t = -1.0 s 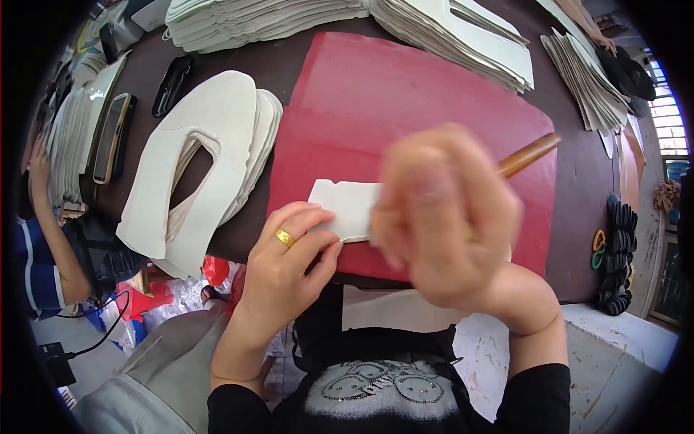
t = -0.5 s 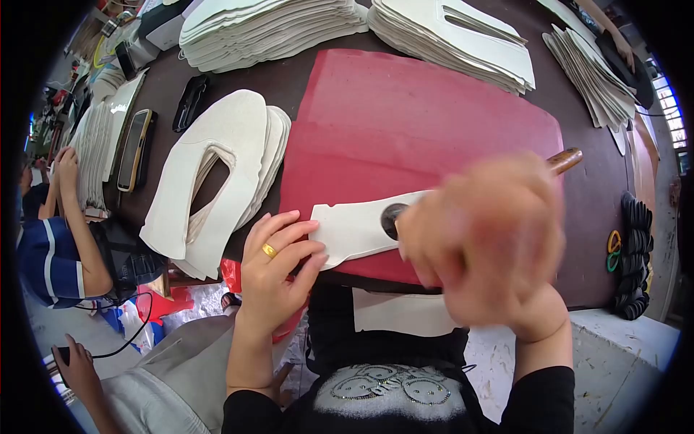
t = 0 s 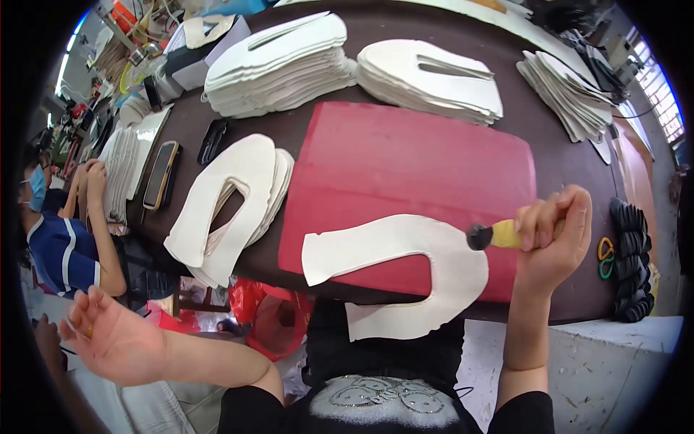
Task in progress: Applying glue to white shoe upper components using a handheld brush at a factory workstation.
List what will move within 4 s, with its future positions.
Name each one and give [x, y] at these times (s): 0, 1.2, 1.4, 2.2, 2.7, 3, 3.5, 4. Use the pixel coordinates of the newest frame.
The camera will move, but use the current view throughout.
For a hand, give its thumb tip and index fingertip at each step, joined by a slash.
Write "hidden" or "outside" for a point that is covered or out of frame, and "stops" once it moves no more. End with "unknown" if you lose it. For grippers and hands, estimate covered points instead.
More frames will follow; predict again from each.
yellow-handled brush tool with black head: [502, 233] [525, 257] [534, 260] [535, 252] [531, 251] [533, 250] [556, 255] [564, 258]
white U-shaped shoe upper: [412, 234] [223, 186] [233, 174] [235, 164] stops
white U-shaped shoe upper: [396, 59] [396, 59] [396, 59] [400, 63] [387, 88] [348, 190] [346, 170] [531, 166]
left hand: [90, 322]/[78, 293] [269, 231]/[250, 196] [277, 224]/[259, 190] [393, 56]/[378, 53] [378, 51]/[379, 61] [351, 186]/[350, 159] [373, 220]/[373, 185] unknown
right hand: [578, 199]/[553, 207] [585, 244]/[569, 248] [591, 237]/[576, 239] [586, 238]/[570, 236] [576, 224]/[565, 226] [567, 217]/[558, 218] [583, 228]/[577, 225] [557, 232]/[559, 228]

